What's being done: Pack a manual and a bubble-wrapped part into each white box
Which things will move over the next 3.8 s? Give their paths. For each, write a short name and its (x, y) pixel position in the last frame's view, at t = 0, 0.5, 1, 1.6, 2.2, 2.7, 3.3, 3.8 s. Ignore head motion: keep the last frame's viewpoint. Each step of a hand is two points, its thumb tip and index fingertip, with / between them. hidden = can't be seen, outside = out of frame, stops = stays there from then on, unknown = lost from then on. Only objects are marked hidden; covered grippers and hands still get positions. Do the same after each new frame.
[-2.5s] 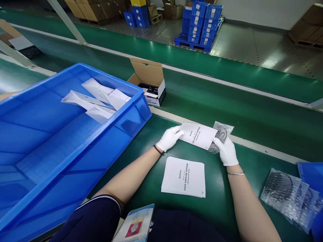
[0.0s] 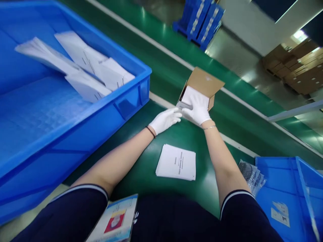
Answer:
white paper manual: (192, 98) (218, 111) stops
white paper manual: (177, 163) (176, 158) (178, 157) (188, 125) (188, 119) (189, 119) (190, 122) (190, 123)
bubble-wrapped black part: (246, 173) (246, 173) (246, 173) (246, 173) (240, 161) (219, 135) stops
left hand: (176, 108)/(180, 107) (174, 106)/(180, 106) (173, 107)/(179, 107) (185, 127)/(187, 120) (186, 122)/(189, 115) (187, 123)/(187, 114) (188, 123)/(185, 117) (188, 124)/(186, 117)
right hand: (183, 107)/(188, 95) (176, 183)/(171, 154) (179, 177)/(176, 150) (194, 141)/(197, 131) (238, 161)/(243, 165) (217, 137)/(217, 131) (218, 132)/(214, 129) (211, 137)/(213, 132)

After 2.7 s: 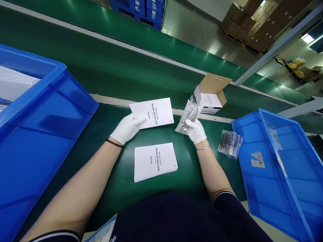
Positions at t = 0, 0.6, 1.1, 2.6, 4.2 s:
bubble-wrapped black part: (187, 117) (185, 117) (186, 117) (181, 120) (181, 120)
right hand: (185, 121)/(186, 114) (187, 115)/(184, 113) (181, 122)/(182, 116) (175, 127)/(176, 120) (175, 127)/(176, 120)

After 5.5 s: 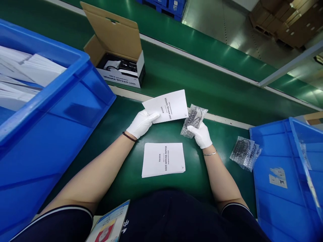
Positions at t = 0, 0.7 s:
bubble-wrapped black part: (194, 120) (135, 61)
right hand: (188, 126)/(190, 119) (139, 57)/(137, 57)

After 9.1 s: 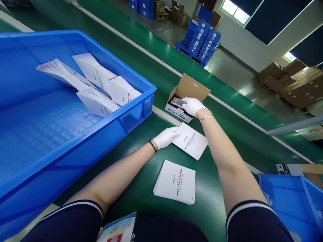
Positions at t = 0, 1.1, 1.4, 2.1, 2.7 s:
white paper manual: (190, 141) (196, 127) stops
white paper manual: (176, 182) (176, 182) (174, 178) (190, 144) (189, 138)
left hand: (183, 133)/(186, 130) (177, 124)/(182, 124) (176, 124)/(182, 125) (188, 147)/(189, 141) (185, 137)/(187, 133)
right hand: (182, 107)/(181, 105) (171, 207)/(168, 170) (170, 208)/(169, 173) (191, 160)/(194, 149) (248, 192)/(256, 192)

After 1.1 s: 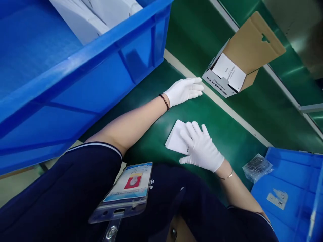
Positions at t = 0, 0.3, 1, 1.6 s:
white paper manual: (182, 138) (184, 136) (207, 105) (207, 98)
left hand: (196, 77)/(202, 79) (195, 77)/(202, 80) (206, 106)/(208, 100) (205, 95)/(207, 90)
right hand: (180, 157)/(180, 128) (180, 158)/(180, 131) (206, 122)/(212, 111) (253, 158)/(260, 159)

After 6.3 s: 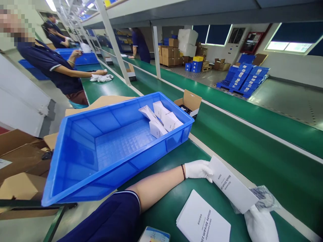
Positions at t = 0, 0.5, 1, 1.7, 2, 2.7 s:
white paper manual: (232, 185) (220, 183) (215, 179) (206, 186) (209, 188) (231, 131)
bubble-wrapped black part: (262, 199) (252, 199) (250, 197) (204, 119) (206, 126) (218, 137)
left hand: (214, 177)/(219, 172) (209, 172)/(215, 170) (209, 170)/(215, 168) (205, 175)/(212, 175) (207, 174)/(214, 174) (205, 148)/(210, 146)
right hand: (244, 205)/(238, 199) (252, 194)/(250, 186) (245, 196)/(245, 190) (207, 118)/(206, 118) (208, 125)/(211, 123) (226, 139)/(224, 131)

